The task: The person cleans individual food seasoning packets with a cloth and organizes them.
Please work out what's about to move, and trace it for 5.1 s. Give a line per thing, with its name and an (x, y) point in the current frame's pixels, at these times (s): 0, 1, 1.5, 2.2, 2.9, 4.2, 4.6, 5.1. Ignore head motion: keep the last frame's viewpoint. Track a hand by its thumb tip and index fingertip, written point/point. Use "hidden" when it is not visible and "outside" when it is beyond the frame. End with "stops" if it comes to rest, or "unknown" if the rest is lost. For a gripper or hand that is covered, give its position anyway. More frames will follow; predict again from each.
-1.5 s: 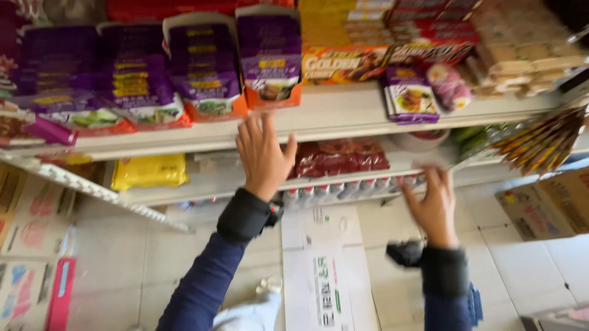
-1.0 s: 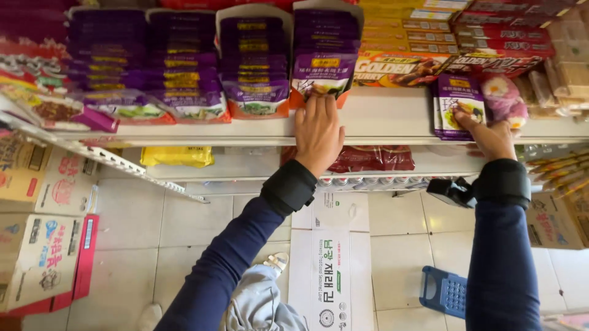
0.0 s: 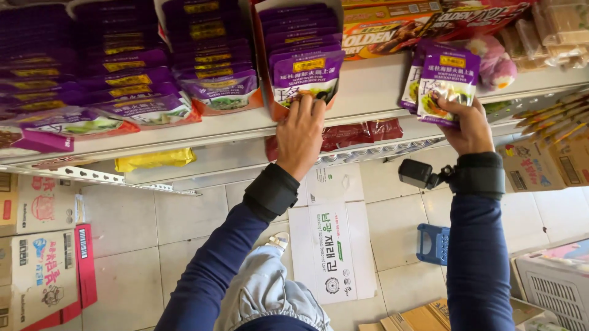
display box of purple soup base packets: (302, 57) (309, 65) (319, 70) (318, 81) (354, 111) (344, 202) (323, 201) (325, 202)
bunch of purple soup base packets: (442, 83) (391, 104) (370, 122) (374, 123) (410, 150) (369, 205) (342, 201) (340, 201)
purple soup base packet: (306, 78) (309, 103) (318, 106) (313, 111) (346, 146) hidden hidden hidden
left hand: (318, 114)/(318, 110) (284, 112)/(264, 97) (294, 108)/(277, 95) (277, 113)/(282, 89) (305, 148)/(312, 116) (331, 214)/(327, 204) (314, 210)/(312, 204) (318, 208)/(316, 199)
right hand: (442, 103)/(448, 86) (395, 119)/(420, 102) (373, 133)/(376, 116) (371, 137)/(380, 112) (399, 167)/(410, 142) (370, 214)/(370, 205) (344, 207)/(344, 200) (341, 206)/(345, 198)

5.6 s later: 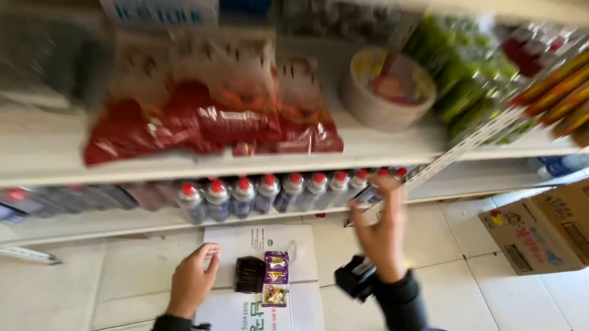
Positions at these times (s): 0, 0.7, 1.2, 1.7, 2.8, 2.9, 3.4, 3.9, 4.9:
pink cloth: hidden hidden hidden (333, 144) (271, 240) (265, 240) (260, 236) (217, 312) (228, 311)
purple soup base packet: hidden hidden hidden hidden (230, 238) (233, 238) (232, 228) (234, 254) (237, 275)
left hand: (222, 254)/(220, 250) outside (133, 326)/outside (179, 189)/(174, 184) (225, 236)/(226, 230) (228, 232)/(229, 222) (217, 237)/(241, 234) (192, 280)/(225, 290) (198, 289)/(240, 281)

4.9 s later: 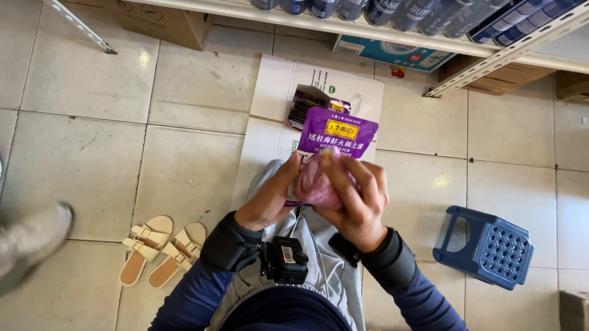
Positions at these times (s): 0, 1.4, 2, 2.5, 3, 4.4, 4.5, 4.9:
pink cloth: (321, 180) (345, 160) (307, 171) (316, 152) (359, 138) (313, 124) (313, 125) (313, 116)
purple soup base packet: (331, 152) (322, 166) (312, 154) (318, 142) (344, 118) (334, 103) stops
left hand: (295, 152)/(330, 158) (302, 158)/(334, 165) (277, 154)/(311, 152) (288, 141)/(316, 146) (340, 132)/(347, 107) (281, 108)/(281, 102) (286, 111)/(282, 105) (292, 102)/(284, 101)
right hand: (314, 190)/(331, 157) (321, 174)/(355, 153) (294, 180)/(313, 154) (313, 164)/(334, 131) (347, 138)/(354, 121) (315, 132)/(309, 110) (317, 133)/(310, 111) (315, 126)/(313, 100)

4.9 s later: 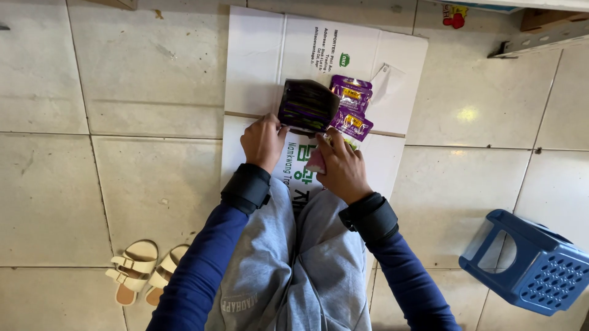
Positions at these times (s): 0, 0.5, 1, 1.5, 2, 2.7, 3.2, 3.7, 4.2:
pink cloth: (318, 159) (320, 161) (333, 159) (405, 247) outside outside outside outside outside
purple soup base packet: (302, 129) (304, 124) (310, 132) (358, 201) outside outside outside outside outside
left hand: (288, 128)/(276, 128) (293, 126)/(279, 120) (290, 132)/(284, 127) (344, 206)/(346, 174) outside/(369, 315) outside outside outside outside
right hand: (320, 172)/(318, 134) (320, 177)/(320, 134) (324, 177)/(329, 137) (377, 250)/(394, 209) outside outside outside outside outside

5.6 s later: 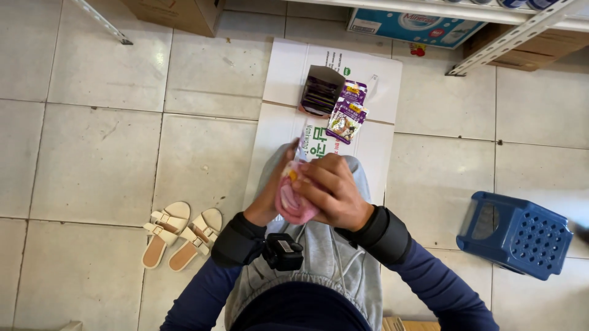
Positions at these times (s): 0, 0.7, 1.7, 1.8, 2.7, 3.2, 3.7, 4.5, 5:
pink cloth: (294, 195) (292, 154) (323, 133) (339, 134) (361, 111) (316, 93) (351, 98) (321, 169) (338, 144)
purple soup base packet: (299, 152) (296, 131) (307, 105) (316, 115) (343, 100) (342, 118) stops
purple soup base packet: hidden hidden hidden hidden hidden hidden (320, 91) (337, 141) (332, 153)
left hand: (284, 158)/(294, 144) (270, 132)/(302, 139) (307, 123)/(311, 106) (317, 131)/(317, 108) (350, 128)/(351, 119) (299, 82)/(302, 73) (312, 89)/(308, 82) (314, 127)/(339, 129) (312, 134)/(339, 134)
right hand: (293, 211)/(298, 183) (288, 162)/(299, 134) (308, 144)/(325, 112) (325, 140)/(339, 113) (354, 118)/(364, 106) (319, 103)/(317, 80) (341, 105)/(341, 86) (323, 186)/(327, 154) (336, 164)/(338, 138)

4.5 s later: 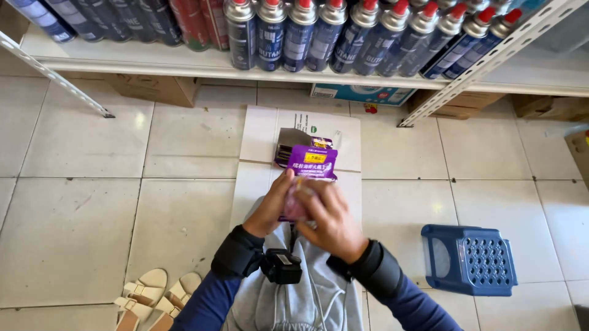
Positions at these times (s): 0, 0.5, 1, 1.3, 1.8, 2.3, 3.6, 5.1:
pink cloth: (298, 200) (309, 176) (314, 177) (302, 216) (305, 218) (293, 214) (296, 218) (303, 198)
purple soup base packet: (310, 178) (307, 189) (308, 191) (302, 184) (302, 182) (303, 184) (303, 188) (305, 216)
left hand: (289, 168)/(310, 168) (287, 173)/(311, 172) (292, 175)/(314, 174) (278, 172)/(302, 170) (277, 171)/(301, 168) (279, 176)/(302, 173) (274, 182)/(312, 188) (273, 194)/(310, 185)
right hand: (302, 216)/(301, 185) (310, 194)/(308, 169) (313, 191)/(310, 167) (302, 227)/(298, 204) (306, 230)/(304, 206) (295, 226)/(292, 201) (295, 231)/(286, 209) (301, 214)/(296, 191)

